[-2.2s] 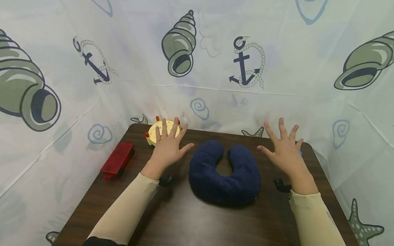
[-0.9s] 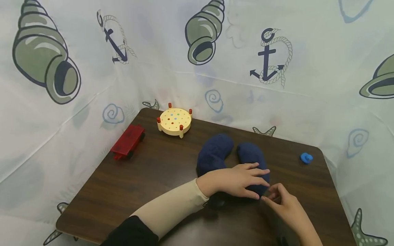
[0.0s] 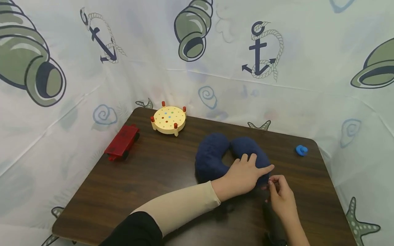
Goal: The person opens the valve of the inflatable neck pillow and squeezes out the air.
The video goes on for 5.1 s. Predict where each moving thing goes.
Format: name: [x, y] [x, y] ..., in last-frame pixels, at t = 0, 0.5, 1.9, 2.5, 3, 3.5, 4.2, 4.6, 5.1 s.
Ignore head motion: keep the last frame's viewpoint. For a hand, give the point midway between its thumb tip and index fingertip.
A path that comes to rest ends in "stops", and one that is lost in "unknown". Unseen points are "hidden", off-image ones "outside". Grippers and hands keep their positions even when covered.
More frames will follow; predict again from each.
navy inflatable neck pillow: [231, 167] [238, 174] [241, 165] [239, 158] [241, 160] [240, 160] [238, 165] stops
left hand: [262, 172] [259, 163] [260, 176] [259, 160] [248, 163] [238, 162] [243, 172] [237, 171] [242, 177]
right hand: [264, 180] [270, 169] [262, 181] [243, 185] [237, 183] [258, 175] [254, 171] [245, 177] [250, 174]

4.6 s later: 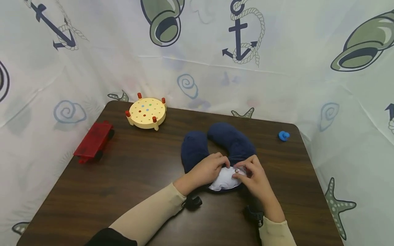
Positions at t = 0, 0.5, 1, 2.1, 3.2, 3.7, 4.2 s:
navy inflatable neck pillow: [220, 157] [221, 156] [223, 157] [221, 152] [222, 147] stops
left hand: [222, 165] [227, 171] [229, 169] [208, 161] [205, 147] [205, 147] [202, 146]
right hand: [229, 170] [235, 167] [235, 165] [226, 162] [232, 157] [233, 154] [238, 149]

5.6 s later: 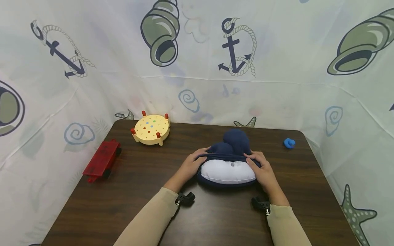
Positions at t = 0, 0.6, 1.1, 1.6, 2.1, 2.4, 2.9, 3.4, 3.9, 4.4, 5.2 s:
left hand: [204, 155] [204, 154] [204, 157] [203, 155] [198, 148] [198, 152] [200, 150] stops

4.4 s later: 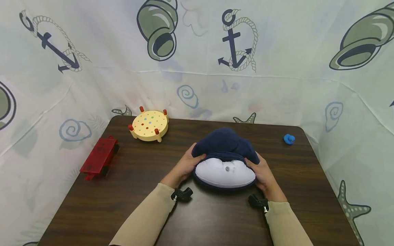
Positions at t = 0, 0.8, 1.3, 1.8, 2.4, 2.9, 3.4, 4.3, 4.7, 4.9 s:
left hand: [201, 149] [202, 149] [201, 150] [201, 147] [200, 150] [199, 146] [197, 146] [197, 148] [193, 140] [196, 146]
right hand: [239, 153] [241, 150] [246, 146] [240, 151] [252, 147] [239, 158] [245, 152] [240, 157] [241, 149] [236, 153]

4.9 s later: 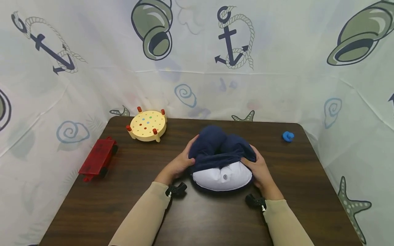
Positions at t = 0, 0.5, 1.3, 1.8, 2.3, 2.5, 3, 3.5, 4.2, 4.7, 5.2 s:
right hand: [235, 152] [236, 151] [244, 146] [239, 150] unknown

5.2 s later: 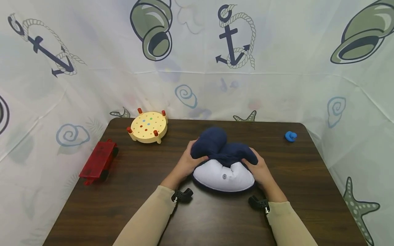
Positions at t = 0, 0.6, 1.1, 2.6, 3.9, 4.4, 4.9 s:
right hand: [236, 153] [239, 150] [239, 150] [237, 156] [244, 146] [239, 149] [244, 147]

